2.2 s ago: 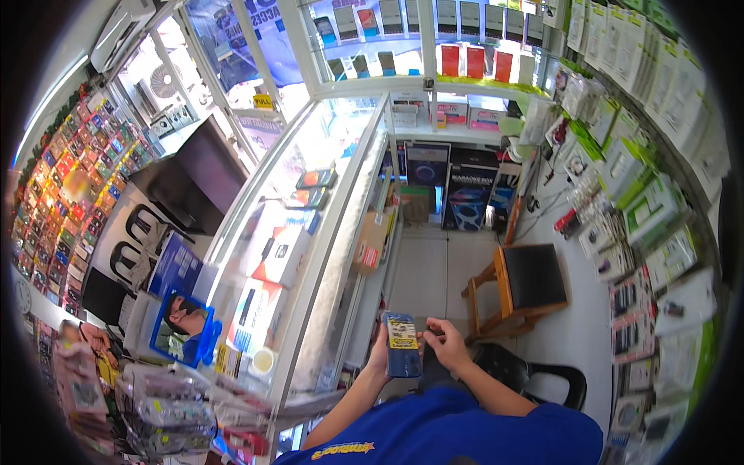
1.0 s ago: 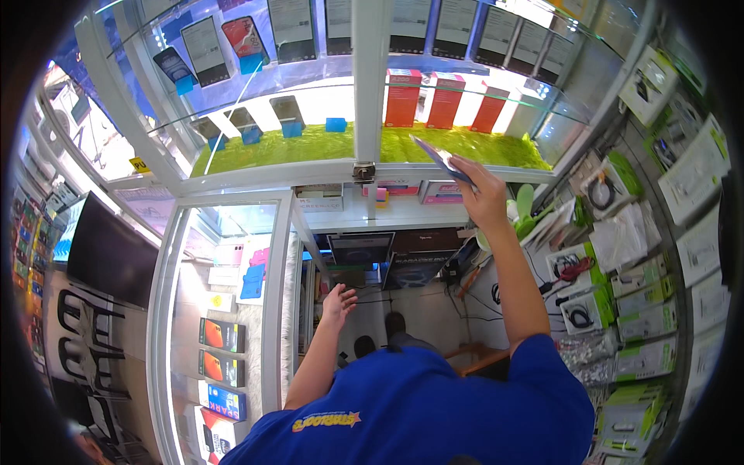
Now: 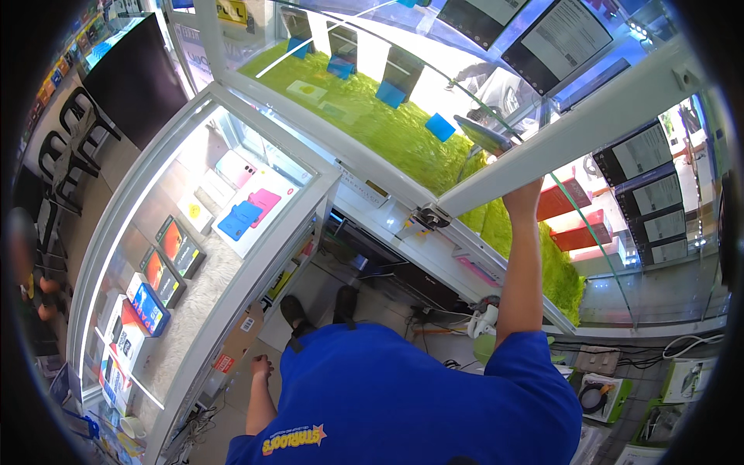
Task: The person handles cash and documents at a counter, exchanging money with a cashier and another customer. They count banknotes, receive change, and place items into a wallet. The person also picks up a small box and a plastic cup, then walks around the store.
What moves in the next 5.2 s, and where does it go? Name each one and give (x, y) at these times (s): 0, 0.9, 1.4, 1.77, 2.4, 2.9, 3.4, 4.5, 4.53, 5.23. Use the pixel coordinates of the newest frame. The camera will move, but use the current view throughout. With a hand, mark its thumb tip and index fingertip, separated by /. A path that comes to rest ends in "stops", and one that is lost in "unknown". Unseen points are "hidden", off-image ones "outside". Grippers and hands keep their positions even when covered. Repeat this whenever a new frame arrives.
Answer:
blue smartphone: (482, 135) (459, 107) (455, 107) (455, 107) (456, 106) (455, 111) (455, 111) hidden hidden hidden
left hand: (266, 354)/(265, 355) (258, 351)/(257, 352) (258, 341)/(257, 343) (257, 345)/(257, 347) (255, 342)/(254, 343) (261, 343)/(263, 346) (266, 354)/(267, 357) (294, 456)/(299, 452) (293, 459)/(297, 454) outside
right hand: (499, 157)/(505, 149) (465, 101)/(473, 92) (459, 105)/(468, 96) (459, 103)/(468, 94) (461, 104)/(470, 88) (508, 169)/(517, 154) (320, 310)/(328, 311) (237, 401)/(235, 391) (234, 405)/(232, 395) outside

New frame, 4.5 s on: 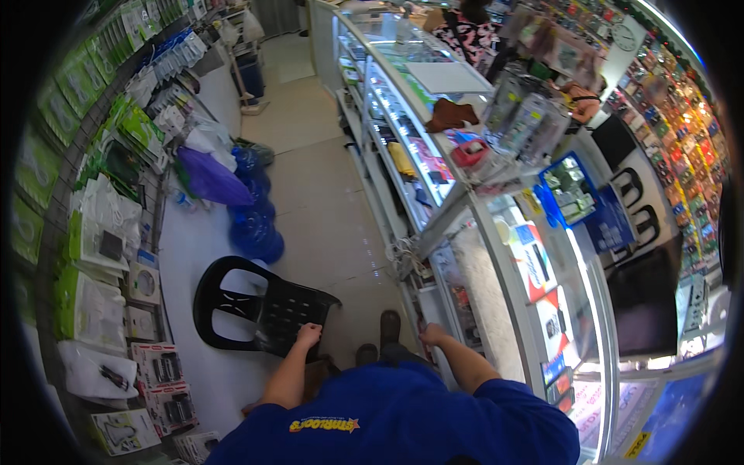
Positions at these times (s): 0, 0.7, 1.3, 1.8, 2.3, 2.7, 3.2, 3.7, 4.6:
brown cloth: (450, 115) (450, 115) (450, 115) (450, 115) (450, 115) (457, 125) (442, 108) (362, 139) (342, 167)
clear spray bottle: hidden (406, 30) (406, 30) (406, 30) (406, 30) (406, 30) (381, 29) (374, 114) (369, 163)
left hand: (321, 326)/(319, 330) (306, 307)/(310, 313) (273, 163)/(273, 167) (323, 124)/(322, 129) (356, 90)/(357, 93) (393, 35)/(398, 25) (385, 37)/(391, 30) (360, 120)/(386, 118) (423, 125)/(431, 125)
right hand: (419, 337)/(426, 338) (325, 185)/(328, 187) (385, 200)/(385, 205) (375, 178)/(376, 184) (399, 88)/(399, 96) (454, 116)/(466, 115) (441, 103)/(447, 97) (362, 117)/(382, 125) (359, 154)/(370, 167)

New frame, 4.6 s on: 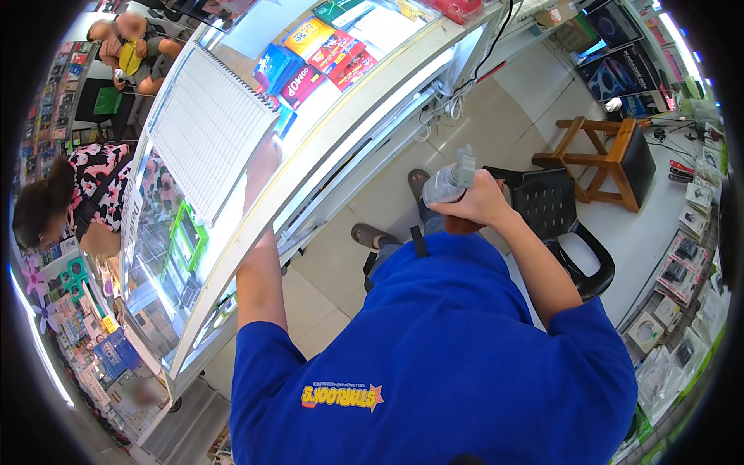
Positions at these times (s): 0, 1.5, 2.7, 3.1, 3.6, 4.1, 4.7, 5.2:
brown cloth: (467, 219) (448, 205) (372, 240) (315, 290) (321, 247) (348, 230) (340, 234) (334, 227)
clear spray bottle: (449, 183) (429, 166) (321, 249) (284, 351) (389, 378) (489, 339) (487, 365) (521, 390)
left hand: (279, 152)/(269, 143) (274, 154)/(272, 142) (345, 251)/(321, 232) (280, 340)/(277, 343) (375, 383)/(383, 381) (480, 351)/(488, 345) (495, 386)/(494, 372) (510, 396)/(529, 387)
right hand: (437, 206)/(444, 179) (417, 192)/(434, 173) (345, 267)/(328, 242) (300, 307)/(291, 296) (333, 264)/(326, 257) (359, 255)/(352, 247) (350, 254)/(343, 246) (346, 240)/(340, 231)

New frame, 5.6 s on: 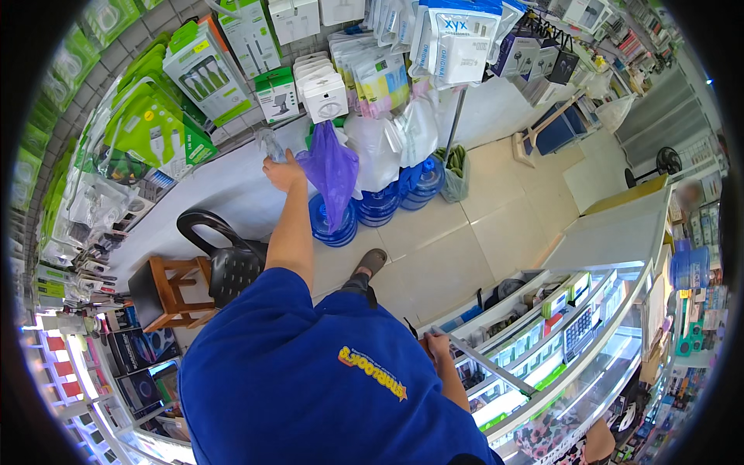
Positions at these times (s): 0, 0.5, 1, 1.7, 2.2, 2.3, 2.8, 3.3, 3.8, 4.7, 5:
brown cloth: (427, 348) (429, 351) (417, 347) (454, 323) (482, 308) (494, 299) (526, 287) (550, 275) (569, 244) (589, 240) (611, 226)
left hand: (288, 151)/(269, 159) (297, 176)/(269, 182) (346, 254)/(340, 256) (458, 202)/(453, 203) (467, 192)/(459, 193) (463, 191)/(456, 190) (491, 195)/(484, 196) (559, 174)/(554, 175) (554, 166)/(549, 165) (585, 172)/(581, 170) (603, 179)/(599, 177)
right hand: (425, 333)/(427, 338) (427, 335)/(430, 340) (424, 325)/(427, 333) (466, 309)/(464, 317) (493, 300)/(491, 303) (502, 292)/(502, 294) (533, 279)/(532, 282) (554, 270)/(552, 274) (573, 244)/(570, 247) (591, 240)/(588, 243) (612, 229)/(612, 231)

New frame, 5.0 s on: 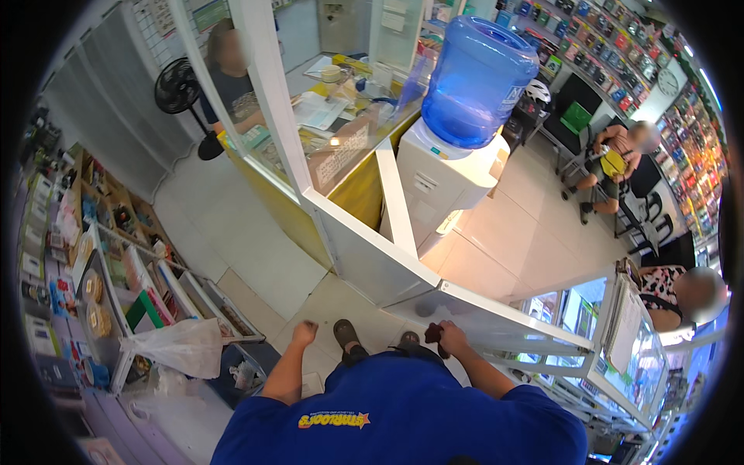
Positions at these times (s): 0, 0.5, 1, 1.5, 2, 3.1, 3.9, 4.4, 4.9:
brown cloth: (436, 337) (440, 297) (441, 283) (435, 286) (434, 287) (441, 288) (434, 285) stops
white card with handwriting: hidden hidden hidden hidden hidden hidden (237, 180) (237, 180) (244, 197)
left hand: (316, 323)/(312, 327) (371, 260)/(375, 270) (436, 251)/(436, 248) (440, 252)/(437, 249) (442, 257)/(440, 254) (442, 256)/(439, 254) (351, 231)/(355, 237) (255, 201)/(260, 210) (242, 205)/(247, 209)
right hand: (441, 334)/(440, 329) (467, 294)/(470, 280) (460, 274)/(457, 264) (441, 284)/(447, 270) (439, 283)/(446, 267) (444, 283)/(451, 266) stops

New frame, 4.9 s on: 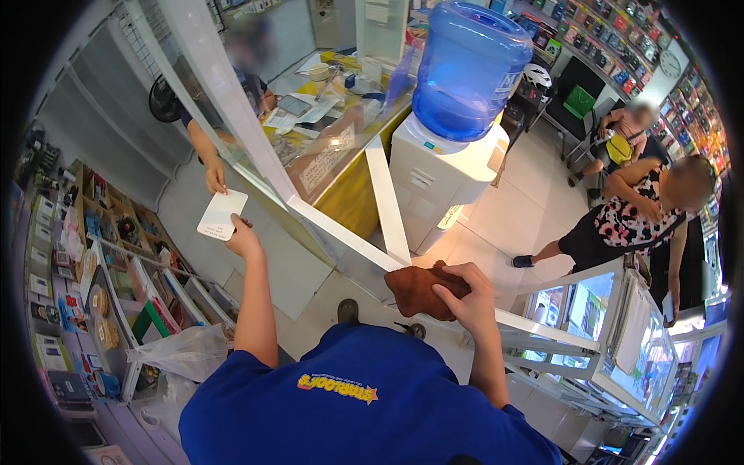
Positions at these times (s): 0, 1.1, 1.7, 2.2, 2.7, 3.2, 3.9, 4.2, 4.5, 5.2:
white card with handwriting: (222, 215) (474, 230) (468, 228) (461, 227) (461, 227) (468, 227) (464, 223) stops
left hand: (234, 214)/(239, 218) (395, 233)/(396, 218) (429, 239)/(433, 230) stops

